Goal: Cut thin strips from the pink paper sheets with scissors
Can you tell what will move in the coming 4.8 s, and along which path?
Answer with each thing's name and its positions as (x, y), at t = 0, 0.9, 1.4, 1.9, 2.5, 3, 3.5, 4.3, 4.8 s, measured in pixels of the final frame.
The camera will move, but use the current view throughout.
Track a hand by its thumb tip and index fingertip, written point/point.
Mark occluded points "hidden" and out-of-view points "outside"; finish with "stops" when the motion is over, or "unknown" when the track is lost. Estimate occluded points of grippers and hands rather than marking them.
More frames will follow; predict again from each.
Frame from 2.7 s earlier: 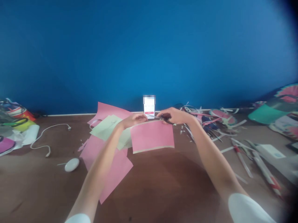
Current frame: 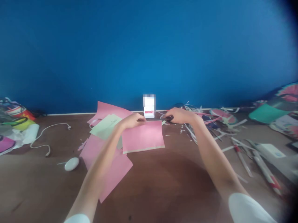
pink sheet with pale green edge: (143, 137) (142, 137) (142, 138) (143, 138) (141, 138) (142, 138) (143, 138) (143, 137) (154, 137)
right hand: (171, 122)/(163, 121) (171, 122)/(162, 123) (171, 122)/(165, 124) (171, 122)/(161, 122) (171, 123)/(164, 125) (170, 123)/(162, 125) (170, 123)/(162, 123) (164, 122)/(156, 119) (171, 119)/(162, 118)

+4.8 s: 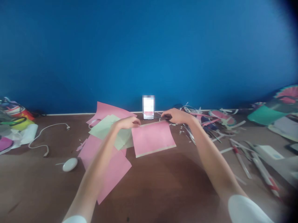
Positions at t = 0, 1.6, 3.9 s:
pink sheet with pale green edge: (153, 138) (107, 135) (106, 134)
plain pink paper sheet: (109, 171) (109, 171) (147, 139)
left hand: (141, 126)/(141, 127) (123, 123)/(124, 117) (142, 118)/(136, 124)
right hand: (170, 120)/(161, 119) (171, 122)/(169, 121) (158, 119)/(159, 121)

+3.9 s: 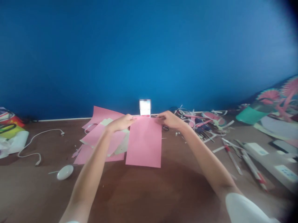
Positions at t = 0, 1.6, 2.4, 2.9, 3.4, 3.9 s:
plain pink paper sheet: (145, 141) (165, 171) (150, 159) (154, 151) (163, 152) (166, 156)
thin white tape roll: hidden hidden hidden (164, 119) (169, 111) (162, 122)
left hand: (140, 121)/(134, 127) (152, 148)/(152, 145) (146, 137)/(146, 136) (149, 135)/(150, 136) (149, 147)/(145, 150) (155, 138)/(154, 138)
right hand: (155, 122)/(156, 123) (174, 130)/(171, 130) (165, 128)/(163, 127) (170, 120)/(168, 121) (169, 110)/(168, 113) (164, 114)/(165, 120)

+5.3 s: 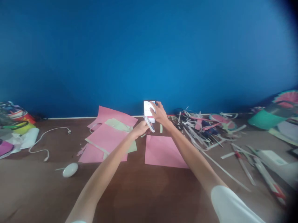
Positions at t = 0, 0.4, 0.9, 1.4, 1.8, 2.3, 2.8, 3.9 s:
thin white tape roll: (150, 125) (146, 123) (146, 123) (151, 119) (155, 118) (153, 120) (151, 119) (149, 122)
left hand: (153, 124)/(152, 128) (149, 121)/(148, 123) (149, 122)/(148, 124) (148, 121)/(146, 127) (150, 118)/(150, 122) (150, 118)/(151, 120) (151, 118)/(151, 121) (145, 117)/(146, 118)
right hand: (151, 109)/(151, 102) (154, 109)/(152, 105) (154, 109)/(152, 106) (150, 115)/(149, 114) (157, 111)/(154, 113) (155, 115)/(153, 110) (156, 117)/(151, 112) (153, 116)/(149, 111)

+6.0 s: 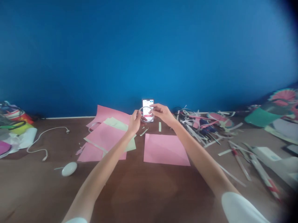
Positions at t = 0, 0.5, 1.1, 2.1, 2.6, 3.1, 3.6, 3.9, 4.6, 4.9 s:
thin white tape roll: (146, 115) (154, 122) (147, 116) (149, 115) (153, 120) (148, 116) (148, 116) (149, 122) stops
left hand: (141, 111)/(143, 114) (149, 122)/(149, 117) (146, 113)/(149, 119) (154, 117)/(157, 129) (147, 115)/(148, 124) (148, 113)/(151, 124) (150, 116)/(149, 115) (152, 117)/(148, 123) (151, 119)/(150, 125) (149, 117)/(146, 123)
right hand: (152, 112)/(150, 107) (148, 117)/(146, 115) (151, 117)/(146, 110) (153, 118)/(150, 113) (152, 114)/(150, 119) (153, 120)/(150, 121) (152, 118)/(153, 121) (154, 117)/(154, 111) (153, 121)/(152, 118) (152, 122)/(149, 117)

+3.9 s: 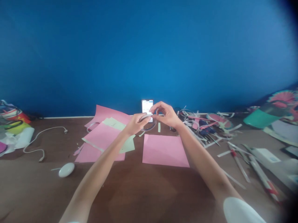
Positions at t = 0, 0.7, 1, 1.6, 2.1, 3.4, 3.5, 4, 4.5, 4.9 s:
plain pink paper sheet: (164, 151) (164, 151) (164, 151) (164, 151) (164, 151) (168, 153) (171, 157) (171, 161) (168, 169) (168, 169)
thin white tape roll: (148, 123) (147, 126) (147, 124) (153, 123) (155, 126) (176, 135) (176, 135) (182, 125) (181, 122) (180, 122)
left hand: (151, 117)/(147, 123) (150, 119)/(149, 125) (148, 118)/(145, 124) (151, 115)/(150, 119) (148, 117)/(148, 120) (163, 145)/(160, 148) (164, 148)/(160, 151) (161, 154)/(166, 147) (176, 148)/(180, 140) (183, 151)/(188, 144)
right hand: (153, 117)/(153, 112) (152, 122)/(151, 119) (151, 123)/(148, 117) (150, 120)/(156, 125) (152, 122)/(152, 123) (168, 134)/(165, 136) (168, 135)/(165, 138) (176, 124)/(174, 126) (175, 117)/(171, 119) (174, 118)/(170, 119)

